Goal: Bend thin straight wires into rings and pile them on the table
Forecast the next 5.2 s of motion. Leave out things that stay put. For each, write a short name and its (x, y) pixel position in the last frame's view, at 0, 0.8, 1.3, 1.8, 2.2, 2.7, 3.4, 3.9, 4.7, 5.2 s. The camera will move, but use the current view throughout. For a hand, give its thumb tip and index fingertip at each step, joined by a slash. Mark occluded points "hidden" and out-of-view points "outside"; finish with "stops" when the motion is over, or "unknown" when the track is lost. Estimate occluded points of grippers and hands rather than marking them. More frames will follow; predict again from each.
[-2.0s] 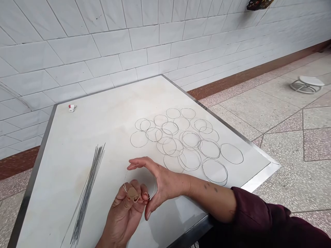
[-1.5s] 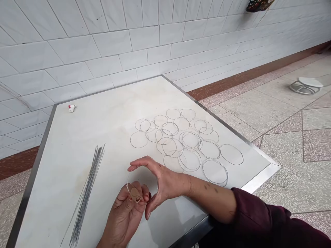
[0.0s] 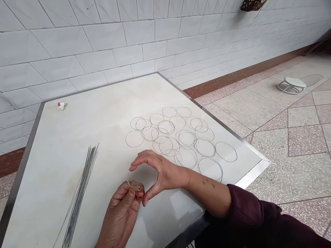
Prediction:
thin wire ring: (142, 178) (141, 177) (141, 180) (148, 185) (149, 186) (148, 190) (147, 184) (152, 188) (145, 182) (148, 182)
left hand: (134, 187)/(136, 192) (134, 190)/(137, 190) (132, 186)/(136, 189) (138, 188)/(143, 193) (136, 185)/(144, 187) (140, 188)/(141, 192) (137, 186)/(141, 189) (142, 189)/(148, 197) (134, 186)/(139, 187) (138, 186)/(142, 192)
right hand: (142, 211)/(132, 170) (144, 216)/(129, 167) (142, 201)/(131, 166) (138, 183)/(137, 185) (139, 182)/(138, 185) (139, 185)/(137, 186) (139, 181)/(138, 179) (142, 190)/(140, 189) (143, 171)/(143, 171) (140, 186)/(140, 185)

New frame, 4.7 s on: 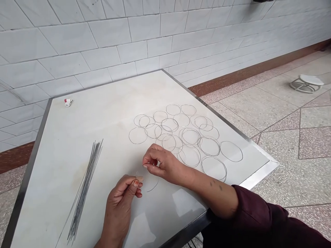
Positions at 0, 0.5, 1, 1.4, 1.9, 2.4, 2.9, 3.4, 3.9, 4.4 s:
thin wire ring: (147, 178) (150, 178) (147, 174) (147, 182) (147, 177) (147, 180) (148, 187) (149, 180) (147, 180) (146, 181)
right hand: (146, 167)/(146, 167) (143, 181)/(142, 180) (145, 171)/(145, 170) (144, 180)/(144, 181) (146, 167)/(146, 167) (144, 171)/(143, 172) (145, 172)/(144, 175) (144, 171)/(144, 171) (144, 169)/(143, 170) (145, 175)/(141, 169)

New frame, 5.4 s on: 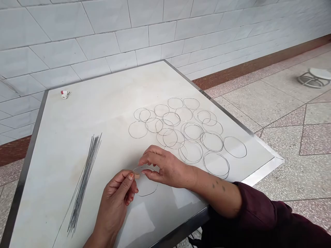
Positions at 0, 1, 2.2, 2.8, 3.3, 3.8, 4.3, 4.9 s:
thin wire ring: (145, 180) (148, 184) (149, 187) (149, 187) (151, 188) (152, 188) (152, 189) (142, 178)
left hand: (132, 174)/(137, 178) (136, 177)/(143, 185) (137, 178)/(140, 189) (136, 178)/(141, 183) (138, 179)/(143, 188) (141, 181)/(144, 188) (140, 181)/(144, 188) (133, 174)/(136, 175)
right hand: (144, 173)/(139, 167) (142, 174)/(140, 175) (144, 178)/(141, 177) (144, 175)/(142, 175) (144, 179)/(142, 178) (145, 180)/(142, 182) (145, 180)/(143, 181) (142, 172)/(141, 171)

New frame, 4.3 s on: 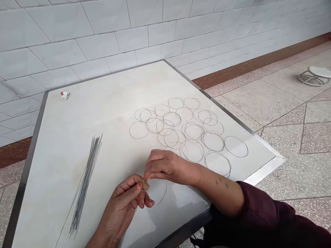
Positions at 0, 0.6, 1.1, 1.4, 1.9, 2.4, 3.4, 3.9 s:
thin wire ring: (154, 189) (144, 178) (135, 184) (130, 169) (130, 167) (130, 167) (140, 170) (140, 172)
left hand: (142, 182)/(146, 189) (134, 174)/(138, 175) (128, 170)/(131, 166) (129, 176)/(115, 167) (141, 182)/(134, 170) (136, 181)/(131, 170) (138, 179)/(133, 161) (137, 181)/(136, 163)
right hand: (147, 181)/(145, 181) (143, 172)/(142, 172) (140, 179)/(144, 176) (140, 172)/(145, 166) (137, 180)/(143, 172) (137, 179)/(140, 174) (144, 172)/(141, 177) (142, 177)/(142, 180)

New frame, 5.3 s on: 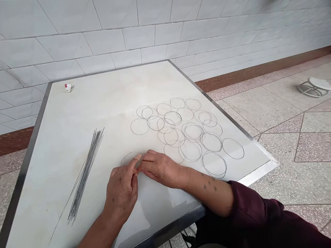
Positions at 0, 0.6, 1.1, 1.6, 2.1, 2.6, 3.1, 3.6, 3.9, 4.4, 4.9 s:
thin wire ring: (132, 163) (136, 158) (139, 149) (137, 151) (133, 149) (134, 150) (134, 150) (134, 150) (134, 150) (134, 151) (135, 155)
left hand: (133, 173)/(142, 156) (132, 170)/(140, 158) (135, 162)/(134, 157) (134, 159)/(131, 152) (131, 159)/(129, 154) (131, 160)/(130, 153) (132, 161)/(129, 154) (133, 161)/(130, 155) (132, 160)/(129, 156) (132, 159)/(129, 156) (133, 161)/(131, 153)
right hand: (141, 168)/(139, 174) (142, 166)/(140, 170) (143, 159)/(143, 165) (140, 160)/(139, 163) (141, 159)/(138, 156) (143, 159)/(139, 163) (142, 159)/(139, 162) (144, 158)/(140, 165) (143, 158)/(139, 164) (143, 158)/(140, 165) (137, 177)/(147, 132)

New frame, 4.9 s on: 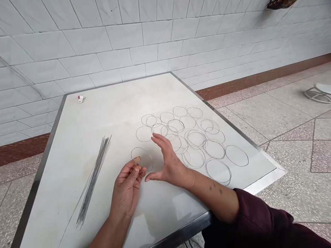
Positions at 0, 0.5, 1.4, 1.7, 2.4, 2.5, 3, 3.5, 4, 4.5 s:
thin wire ring: (142, 160) (150, 164) (146, 168) (152, 157) (155, 152) stops
left hand: (139, 166)/(138, 159) (143, 167)/(145, 162) (125, 162)/(139, 151) (119, 162)/(130, 152) (121, 161)/(131, 154) (118, 161)/(127, 155) (114, 161)/(120, 158) (115, 165)/(116, 158) (99, 224)/(104, 209) (76, 232)/(81, 210)
right hand: (143, 182)/(152, 139) (144, 183)/(142, 149) (141, 187)/(142, 150) (143, 170)/(149, 138) (144, 162)/(147, 143) (141, 172)/(141, 161) (139, 182)/(142, 168) (141, 182)/(137, 175) (159, 212)/(152, 199) (161, 212)/(154, 203)

